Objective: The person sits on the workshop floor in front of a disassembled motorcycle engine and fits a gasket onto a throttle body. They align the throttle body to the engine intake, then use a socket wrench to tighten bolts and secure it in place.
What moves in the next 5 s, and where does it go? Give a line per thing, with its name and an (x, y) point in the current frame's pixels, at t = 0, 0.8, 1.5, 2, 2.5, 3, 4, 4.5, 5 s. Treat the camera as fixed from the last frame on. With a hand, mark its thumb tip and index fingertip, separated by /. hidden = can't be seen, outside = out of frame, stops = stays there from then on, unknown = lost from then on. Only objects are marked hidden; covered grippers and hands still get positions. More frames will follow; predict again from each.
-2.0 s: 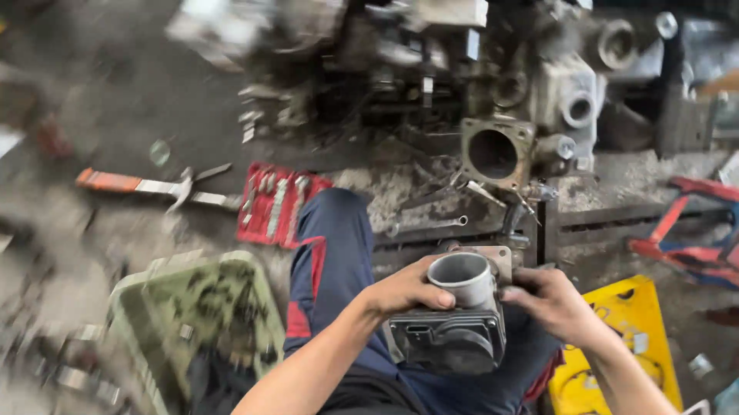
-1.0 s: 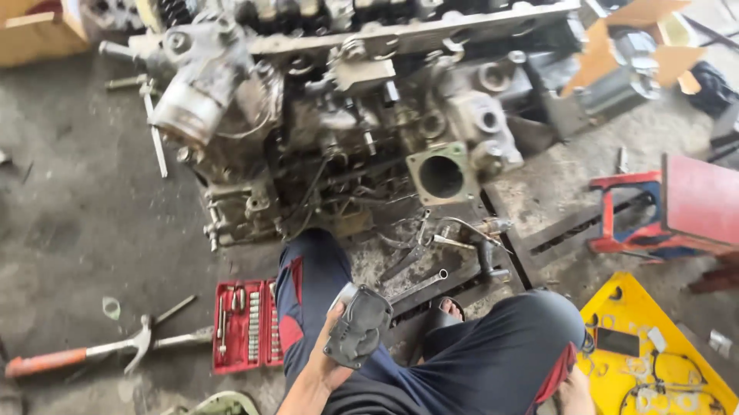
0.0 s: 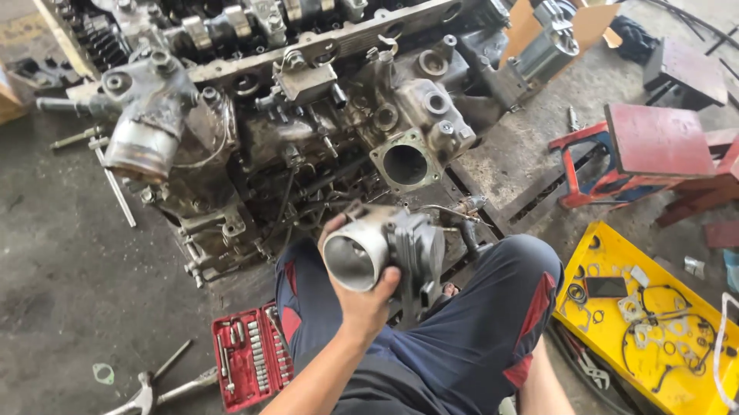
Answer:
metal throttle body with black cover: (383, 254) (368, 282) (368, 247) (399, 224) (400, 209) (406, 207) (410, 192) (395, 178) (383, 185)
dark square gasket: hidden (461, 249) (442, 252) hidden hidden hidden hidden hidden (451, 212)
left hand: (401, 274)/(346, 217) (337, 283)/(368, 256) (359, 261)/(337, 216) (414, 255)/(344, 221) (408, 247)/(352, 188) (402, 236)/(372, 179) (440, 230)/(365, 194) (439, 218)/(358, 200) (431, 211)/(352, 198)
right hand: (526, 314)/(515, 314) (495, 247)/(492, 255) (461, 239)/(459, 248) (453, 241)/(449, 206) (451, 232)/(454, 192) (454, 239)/(468, 209) (503, 182)/(481, 141) (441, 156)/(417, 108) (456, 212)/(458, 187)

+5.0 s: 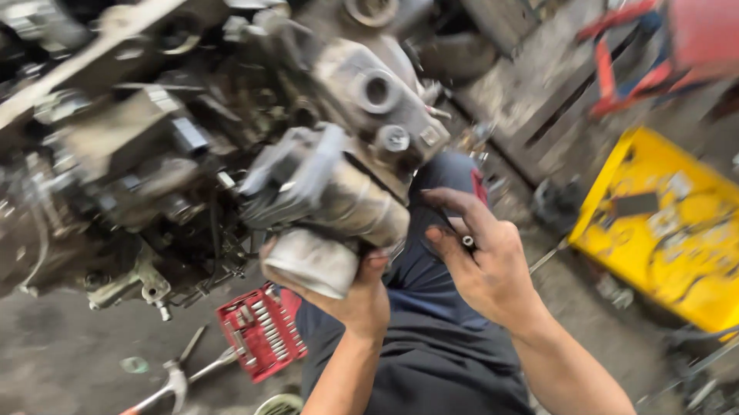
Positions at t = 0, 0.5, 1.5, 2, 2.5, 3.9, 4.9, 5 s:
metal throttle body with black cover: (321, 213) (321, 220) (350, 197) (315, 273) (304, 328) (305, 326) (344, 308) (319, 319)
dark square gasket: (425, 231) (422, 240) (481, 217) (430, 240) (357, 335) (345, 337) (375, 325) (370, 327)
left hand: (392, 245)/(283, 235) (390, 252)/(288, 236) (404, 241)/(306, 222) (366, 326)/(269, 286) (316, 340)/(338, 275) (305, 348)/(350, 279) (323, 373)/(286, 330) (359, 363)/(269, 353)
right hand: (431, 229)/(432, 192) (440, 234)/(432, 220) (491, 206)/(483, 217) (463, 258)/(470, 249) (388, 356)/(390, 340) (470, 255)/(458, 273) (382, 306)/(371, 277) (356, 319)/(363, 285)

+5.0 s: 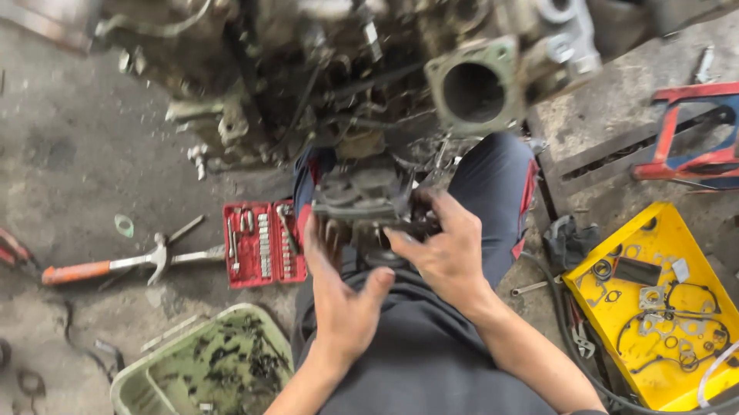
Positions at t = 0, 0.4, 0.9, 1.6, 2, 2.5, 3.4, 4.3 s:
metal throttle body with black cover: (364, 213) (372, 218) (390, 225) (383, 206) (378, 199) (369, 222) (385, 222) (413, 245)
dark square gasket: (405, 242) (385, 247) (396, 249) (391, 230) (379, 226) (321, 228) hidden hidden
long socket-head bolt: hidden hidden hidden hidden hidden hidden (486, 238) (421, 232)
left hand: (388, 267)/(309, 221) (370, 238)/(338, 192) (368, 235)/(364, 194) (370, 234)/(340, 190) (412, 280)/(348, 189) (293, 266)/(385, 205) (309, 245)/(396, 223) (333, 245)/(425, 241)
right hand: (394, 230)/(414, 201) (386, 238)/(402, 211) (430, 257)/(430, 199) (420, 226)/(419, 182) (400, 224)/(418, 179) (521, 204)/(491, 216) (501, 225)/(494, 209) (440, 232)/(449, 220)

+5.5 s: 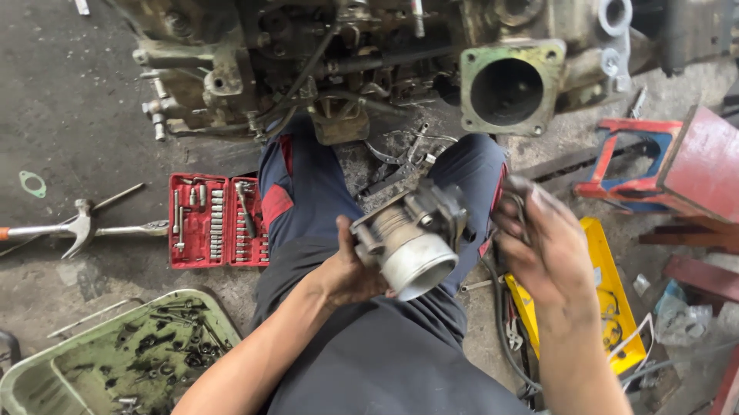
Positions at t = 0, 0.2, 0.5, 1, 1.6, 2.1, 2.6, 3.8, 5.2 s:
metal throttle body with black cover: (410, 239) (416, 221) (408, 205) (405, 203) (421, 226) (421, 230) (413, 216) (389, 183) (391, 221)
long socket-head bolt: (416, 210) (421, 190) (410, 178) (409, 173) (432, 201) (437, 208) (420, 182) (369, 150) (377, 187)
long socket-head bolt: hidden (539, 249) (484, 249) (434, 249) (403, 257) (389, 246) (378, 219) (330, 198) (332, 230)
long socket-head bolt: hidden hidden (511, 250) (452, 244) (423, 267) (394, 295) (599, 287) hidden hidden
left hand: (331, 223)/(415, 240) (337, 212)/(421, 220) (330, 205)/(420, 207) (332, 204)/(404, 211) (361, 213)/(416, 237) (364, 211)/(419, 233) (337, 206)/(428, 221) (301, 192)/(423, 194) (331, 211)/(405, 221)
right hand: (533, 196)/(508, 191) (556, 231)/(534, 221) (498, 260)/(487, 225) (460, 259)/(450, 235) (438, 280)/(432, 255) (439, 292)/(429, 282) (524, 295)/(528, 262) (497, 239)/(498, 236) (430, 236)/(465, 177)

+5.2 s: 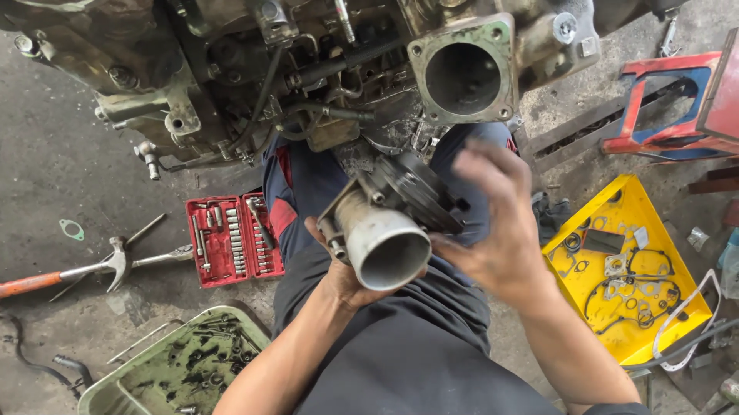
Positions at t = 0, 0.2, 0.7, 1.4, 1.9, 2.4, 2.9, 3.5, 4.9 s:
metal throttle body with black cover: (390, 221) (398, 240) (445, 251) (447, 215) (426, 202) (428, 206) (434, 218) (452, 185) (472, 97)
long socket-head bolt: (371, 189) (397, 215) (460, 221) (464, 181) (435, 169) (440, 170) (450, 186) (428, 132) hidden
long socket-head bolt: (333, 239) (350, 261) (402, 252) (408, 188) (381, 175) (382, 175) (393, 203) hidden hidden
left hand: (328, 220)/(405, 218) (347, 249)/(409, 230) (372, 219)/(422, 236) (402, 227)/(386, 169) (382, 191)/(376, 153) (390, 254)/(376, 156) (404, 258)/(384, 177) (425, 248)/(388, 120) (377, 138)/(422, 92)
right hand: (424, 236)/(448, 172) (445, 267)/(438, 167) (468, 281)/(466, 184) (457, 234)/(485, 155) (435, 216)/(463, 151) (447, 230)/(469, 154) (460, 203)/(461, 163) (710, 252)/(577, 98) (515, 110)/outside

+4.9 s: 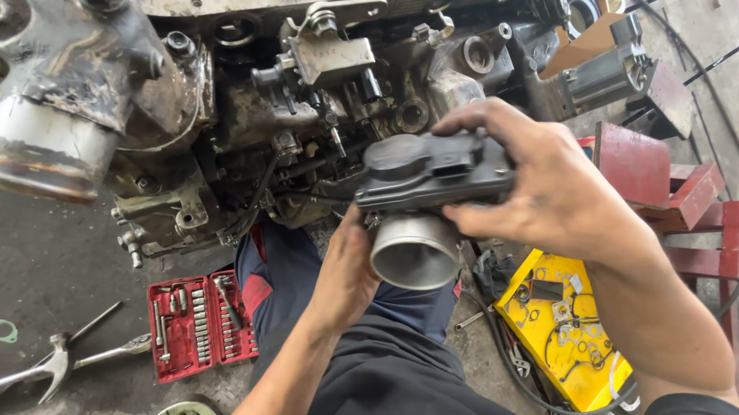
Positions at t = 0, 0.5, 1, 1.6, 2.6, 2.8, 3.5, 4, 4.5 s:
metal throttle body with black cover: (425, 202) (357, 225) (356, 230) (353, 220) (362, 207) (359, 200) (359, 179) (397, 179) (407, 178)
long socket-head bolt: hidden hidden hidden hidden hidden hidden (382, 236) (432, 232) (436, 234)
long socket-head bolt: hidden hidden hidden hidden hidden hidden (342, 178) (391, 181) (409, 179)
left hand: (357, 232)/(385, 192) (311, 226)/(358, 218) (301, 229)/(305, 214) (287, 230)/(276, 202) (301, 223)/(302, 208) (347, 243)/(336, 218) (392, 236)/(346, 199) (405, 232)/(386, 196) (408, 223)/(399, 194)
right hand: (455, 215)/(446, 131) (422, 255)/(480, 198) (416, 252)/(458, 211) (416, 242)/(455, 201) (418, 234)/(459, 195) (420, 233)/(460, 200) (434, 222)/(453, 206) (431, 232)/(442, 233) (438, 236)/(453, 232)

